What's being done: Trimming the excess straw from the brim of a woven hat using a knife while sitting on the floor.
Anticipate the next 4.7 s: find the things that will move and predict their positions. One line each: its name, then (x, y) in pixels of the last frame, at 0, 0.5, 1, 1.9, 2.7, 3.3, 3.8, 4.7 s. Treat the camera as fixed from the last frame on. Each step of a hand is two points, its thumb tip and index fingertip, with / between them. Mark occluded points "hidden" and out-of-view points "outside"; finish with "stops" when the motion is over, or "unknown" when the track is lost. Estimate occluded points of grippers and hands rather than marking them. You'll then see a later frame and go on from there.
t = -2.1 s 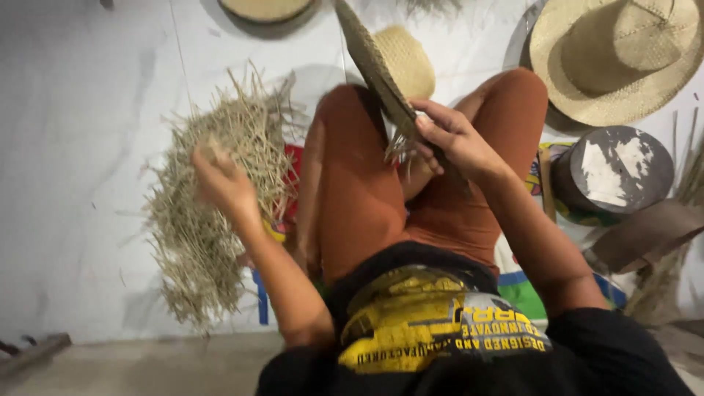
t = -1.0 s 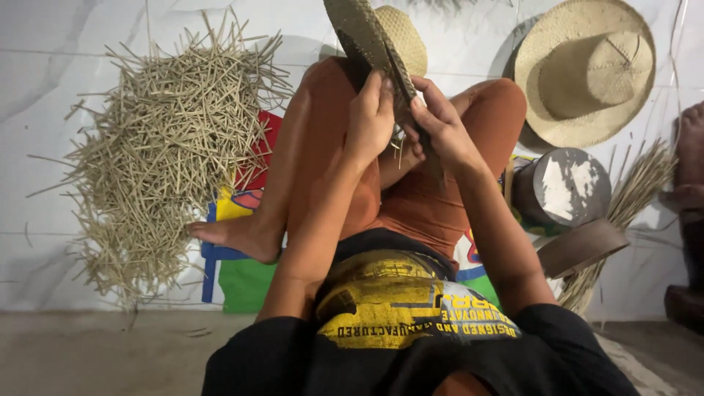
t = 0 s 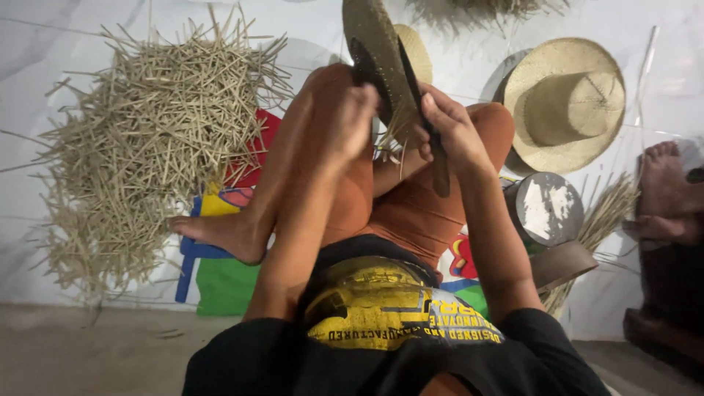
dark-bladed knife: (426, 119) (419, 131) (411, 129) (407, 133) (396, 130) (383, 145) (413, 132) (400, 124)
woven straw hat with neat brim: (387, 61) (384, 61) (382, 64) (378, 69) (365, 63) (353, 67) (391, 66) (369, 63)
left hand: (368, 93)/(371, 97) (395, 100)/(397, 106) (395, 102)/(398, 108) (259, 106)/(246, 87) (376, 99)/(376, 94) (349, 106)/(354, 119) (236, 89)/(198, 67) (386, 98)/(384, 109)
right hand: (429, 95)/(412, 80) (425, 112)/(411, 94) (415, 117)/(408, 98) (407, 118)/(390, 100) (400, 116)/(388, 97) (380, 130)/(373, 108) (414, 122)/(401, 101) (408, 114)/(397, 93)

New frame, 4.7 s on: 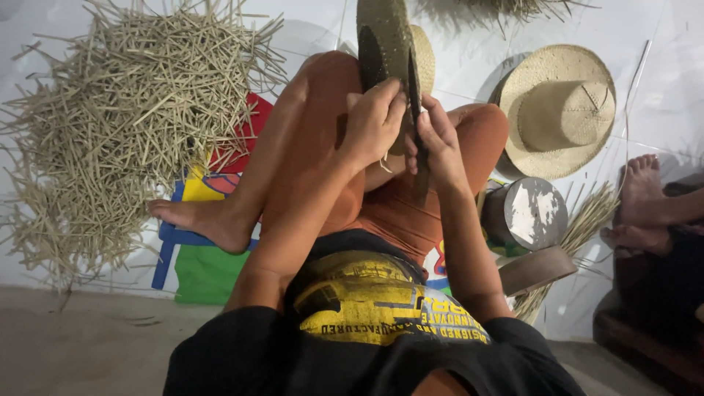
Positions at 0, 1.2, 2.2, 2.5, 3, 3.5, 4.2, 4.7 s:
dark-bladed knife: (417, 123) (424, 110) (462, 125) (491, 60) (450, 76) (411, 52) (471, 97) (495, 72)
woven straw hat with neat brim: (394, 57) (386, 46) (427, 36) outside outside outside hidden hidden
left hand: (406, 95)/(402, 105) (403, 91)/(404, 84) (205, 35)/(216, 19) (217, 39)/(197, 12) outside outside outside outside
right hand: (428, 113)/(417, 91) (428, 94)/(414, 75) (475, 85)/(473, 64) (481, 75)/(494, 44) (443, 91)/(454, 52) (390, 52)/outside (461, 103)/(478, 54) (497, 84)/(509, 44)

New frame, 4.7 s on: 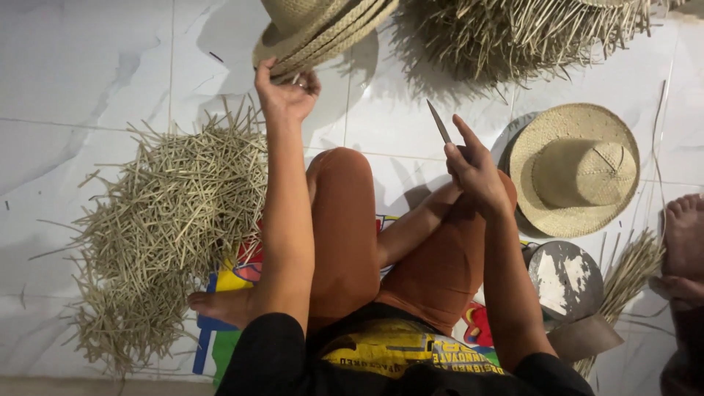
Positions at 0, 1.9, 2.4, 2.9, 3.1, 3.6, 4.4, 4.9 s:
dark-bladed knife: (448, 140) hidden (382, 205) (417, 179) (434, 168) (411, 197) (417, 183) (381, 178)
stack of woven straw hats: (319, 24) (354, 11) (354, 11) (354, 11) (354, 11) hidden hidden hidden
woven hat with straw fringe: hidden hidden (363, 142) (374, 131) (364, 136) (372, 130) (363, 138) (366, 137)
left hand: (274, 60)/(289, 55) (304, 152)/(315, 145) (299, 175)/(309, 170) (327, 156)/(325, 153) (296, 185)/(301, 183) (324, 166)/(324, 155) (341, 162)/(337, 170) (336, 160)/(333, 170)

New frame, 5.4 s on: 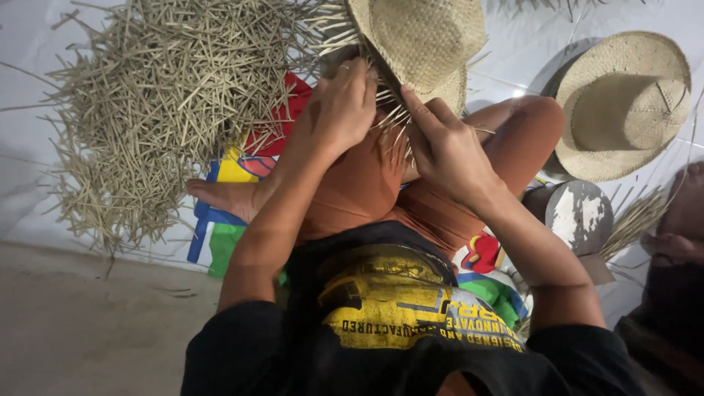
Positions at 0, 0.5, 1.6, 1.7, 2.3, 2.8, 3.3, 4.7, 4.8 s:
dark-bladed knife: (401, 99) (397, 99) (428, 80) (435, 89) (416, 118) (404, 115) (380, 103) (395, 104) (395, 102)
woven hat with straw fringe: (420, 38) (421, 41) (428, 43) (428, 43) (418, 48) (412, 50) (397, 50) (414, 50) (413, 51)
left hand: (371, 74)/(368, 77) (367, 81)/(370, 74) (230, 82)/(223, 92) (264, 84)/(227, 61) (386, 104)/(382, 102) (372, 101)/(374, 101) (355, 97)/(361, 95) (358, 72)/(358, 76) (358, 72)/(356, 77)
right hand: (418, 131)/(405, 89) (423, 135)/(406, 88) (435, 108)/(428, 64) (443, 115)/(436, 74) (445, 161)/(429, 116) (434, 158)/(418, 113) (412, 135)/(390, 97) (419, 141)/(406, 100) (418, 139)/(405, 99)

